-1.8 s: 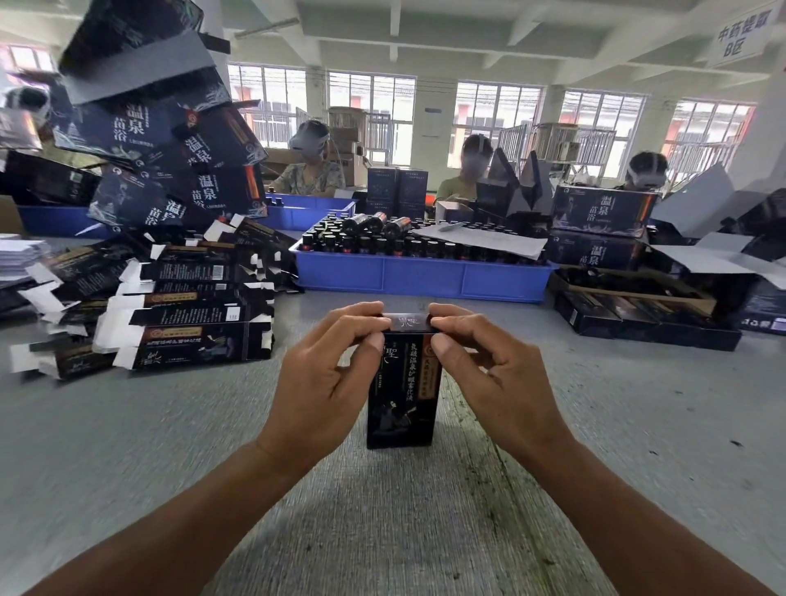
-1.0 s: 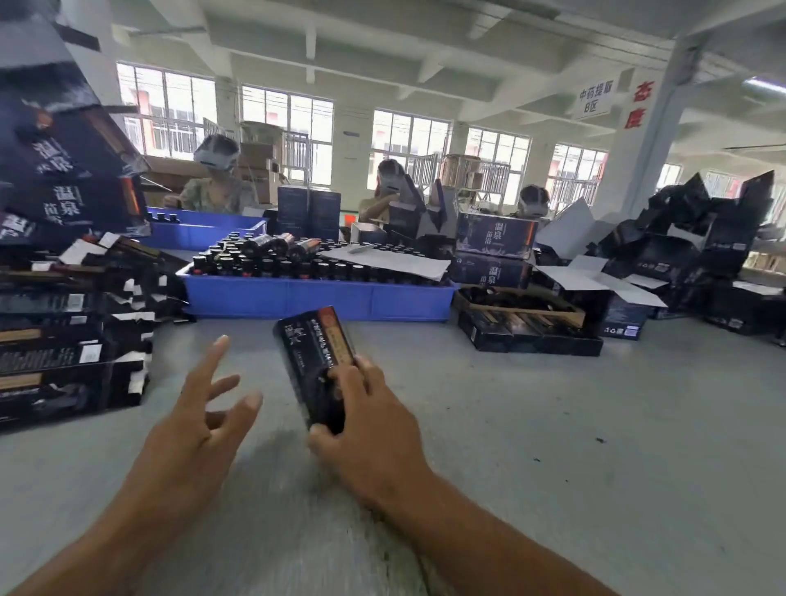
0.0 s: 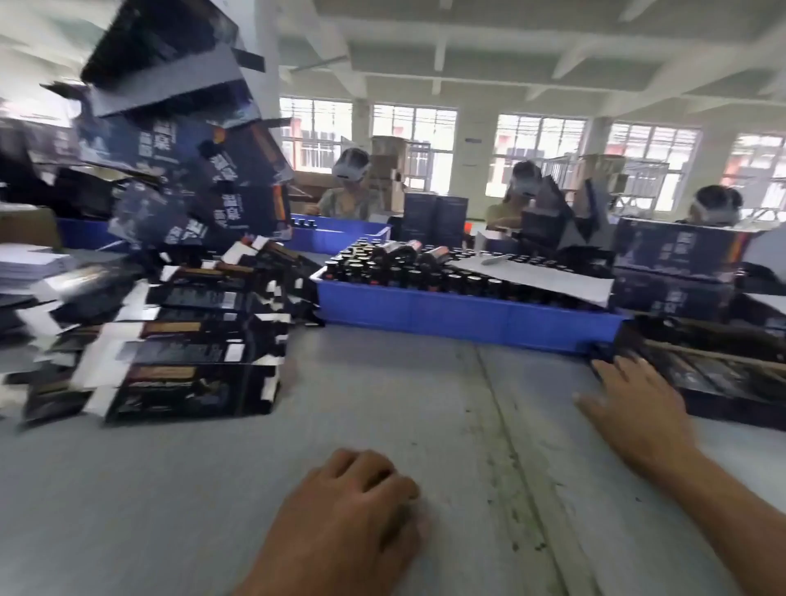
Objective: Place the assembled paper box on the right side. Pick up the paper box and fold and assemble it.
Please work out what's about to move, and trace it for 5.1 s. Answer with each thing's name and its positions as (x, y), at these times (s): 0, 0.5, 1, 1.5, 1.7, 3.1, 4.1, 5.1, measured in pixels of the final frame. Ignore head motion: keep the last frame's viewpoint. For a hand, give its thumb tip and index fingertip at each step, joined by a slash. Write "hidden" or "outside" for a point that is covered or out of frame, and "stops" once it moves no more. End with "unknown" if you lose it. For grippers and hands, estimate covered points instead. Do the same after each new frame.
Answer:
small black paper box: (590, 382) (622, 373) stops
small black paper box: (184, 381) (225, 410) (273, 445) (330, 487) (358, 467) (393, 466) (386, 460) (382, 463)

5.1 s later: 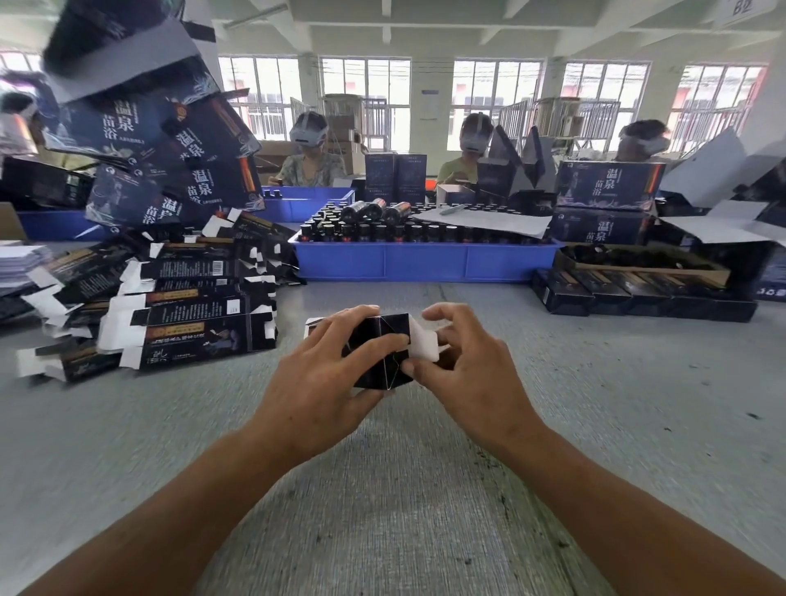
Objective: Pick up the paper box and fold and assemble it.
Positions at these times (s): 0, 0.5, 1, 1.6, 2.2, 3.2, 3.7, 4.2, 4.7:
small black paper box: (372, 350) (374, 350) (370, 349) (385, 353) (384, 352) (397, 362) stops
left hand: (390, 394)/(396, 332) (395, 387)/(397, 316) (392, 385)/(392, 331) (403, 392)/(384, 307) (407, 389)/(383, 303) (388, 339)/(353, 284) (375, 318)/(382, 303) (369, 316)/(378, 307) (368, 308)/(368, 302)
right hand: (401, 360)/(417, 317) (404, 353)/(429, 326) (401, 359)/(406, 337) (410, 344)/(413, 337) (409, 342)/(412, 329) (428, 321)/(438, 295) (431, 312)/(412, 285) (440, 302)/(425, 272) (439, 308)/(427, 285)

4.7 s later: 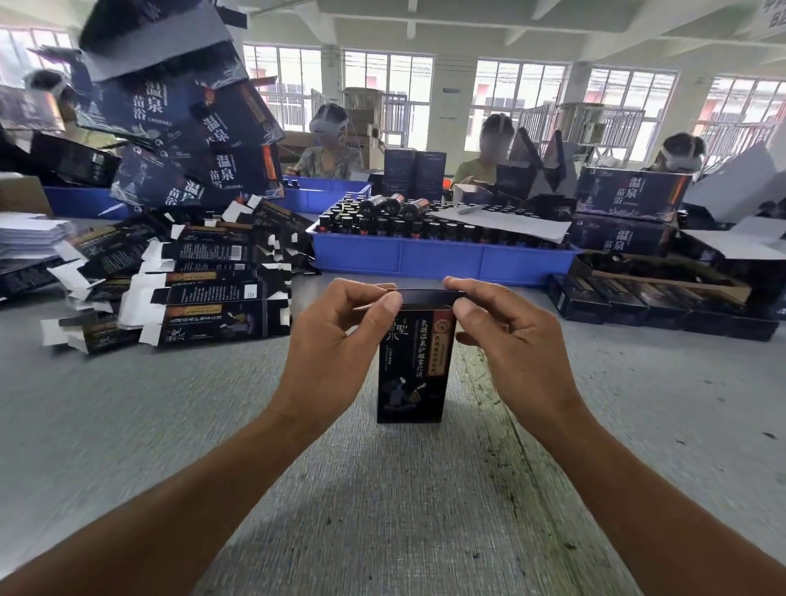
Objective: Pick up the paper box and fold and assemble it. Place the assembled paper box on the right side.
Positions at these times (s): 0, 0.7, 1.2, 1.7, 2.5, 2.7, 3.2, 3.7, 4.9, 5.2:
small black paper box: (414, 359) (414, 361) (399, 337) (502, 303) hidden hidden hidden hidden hidden (543, 295)
left hand: (391, 300)/(391, 294) (402, 322)/(404, 300) (377, 306)/(370, 280) (428, 386)/(427, 342) (422, 387)/(421, 367) unknown
right hand: (461, 305)/(450, 281) (449, 316)/(441, 295) (370, 395)/(411, 304) (493, 316)/(513, 304) unknown

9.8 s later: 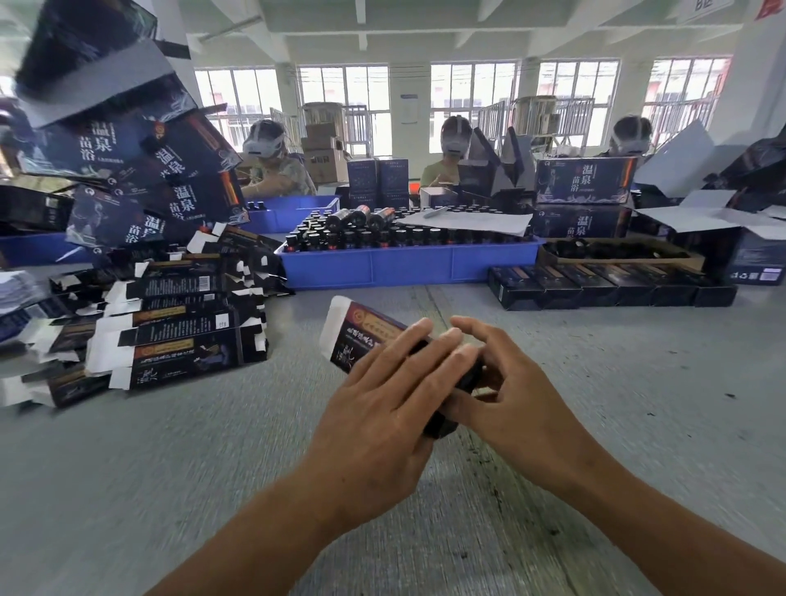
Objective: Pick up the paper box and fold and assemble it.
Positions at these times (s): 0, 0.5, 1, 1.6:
small black paper box: (403, 362) (415, 373) (430, 394) (428, 395)
left hand: (439, 426)/(462, 340) (387, 339)/(361, 286) (406, 348)/(416, 326) (401, 342)/(412, 333)
right hand: (427, 389)/(445, 321) (421, 404)/(432, 356) (473, 344)/(443, 313) (473, 337)/(454, 321)

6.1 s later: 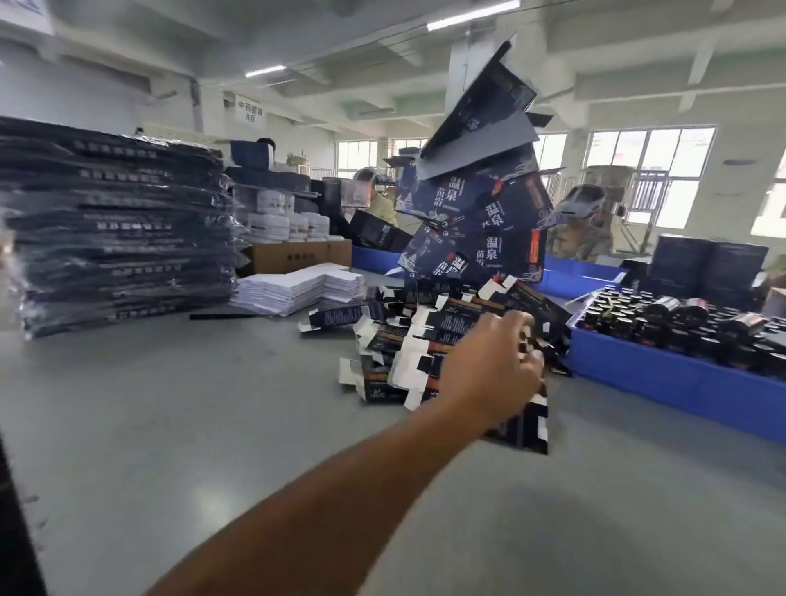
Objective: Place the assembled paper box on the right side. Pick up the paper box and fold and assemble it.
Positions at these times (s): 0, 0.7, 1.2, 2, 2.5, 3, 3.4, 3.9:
small black paper box: (338, 317) hidden hidden outside outside outside outside outside

